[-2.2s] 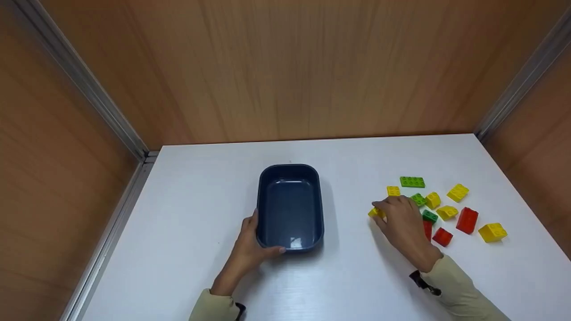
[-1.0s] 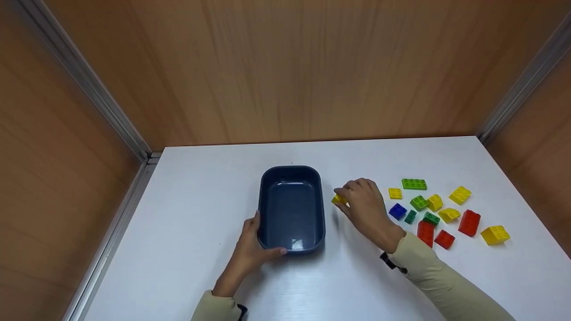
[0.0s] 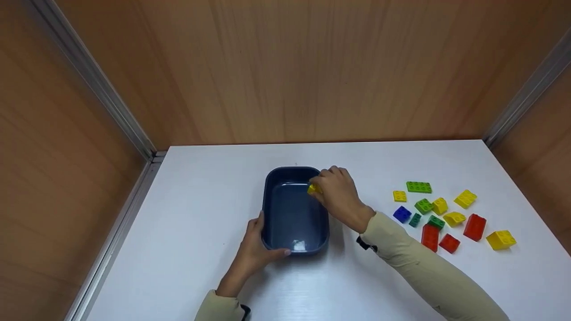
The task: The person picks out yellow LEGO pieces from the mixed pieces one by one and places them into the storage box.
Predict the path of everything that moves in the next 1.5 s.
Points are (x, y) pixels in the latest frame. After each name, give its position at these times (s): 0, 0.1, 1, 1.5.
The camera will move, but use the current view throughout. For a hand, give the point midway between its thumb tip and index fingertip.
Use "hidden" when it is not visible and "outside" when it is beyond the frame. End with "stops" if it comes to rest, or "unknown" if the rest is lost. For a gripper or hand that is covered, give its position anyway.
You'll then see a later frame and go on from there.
small yellow LEGO brick: (313, 190) (311, 188) (295, 181) (284, 183)
right hand: (306, 189) (305, 188) (290, 180) (281, 182)

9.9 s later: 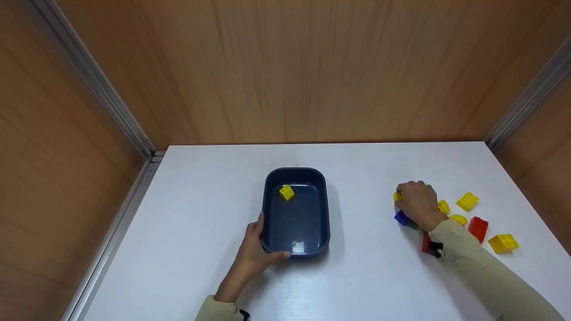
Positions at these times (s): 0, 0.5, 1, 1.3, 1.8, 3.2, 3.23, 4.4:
flat square yellow LEGO piece: (398, 197) (389, 191) (380, 187) (372, 185) (357, 185) (320, 181) (319, 181) hidden
right hand: (393, 197) (384, 192) (373, 189) (366, 187) (351, 187) (313, 183) (313, 183) unknown

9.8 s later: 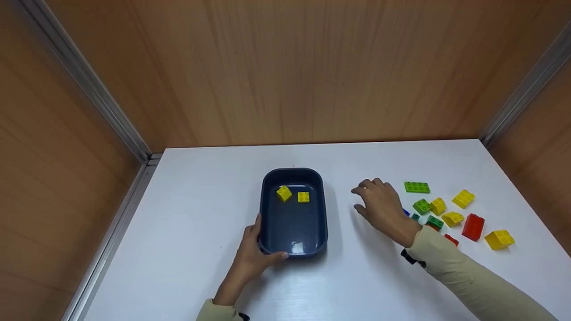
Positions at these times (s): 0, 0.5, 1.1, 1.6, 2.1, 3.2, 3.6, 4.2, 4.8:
right hand: (350, 200) (372, 201) (397, 204) (414, 204) (426, 206) (433, 207) (433, 206) (431, 205) (433, 200)

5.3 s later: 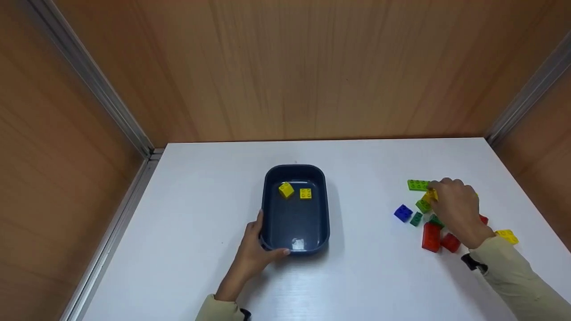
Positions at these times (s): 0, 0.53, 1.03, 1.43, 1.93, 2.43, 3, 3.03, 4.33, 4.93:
chunky yellow LEGO brick: (431, 196) (413, 195) (389, 190) (370, 187) (354, 185) (339, 184) (320, 188) (319, 188) (286, 192) (283, 195)
right hand: (425, 195) (408, 195) (385, 190) (366, 186) (349, 183) (334, 183) (314, 186) (313, 186) (283, 190) (278, 191)

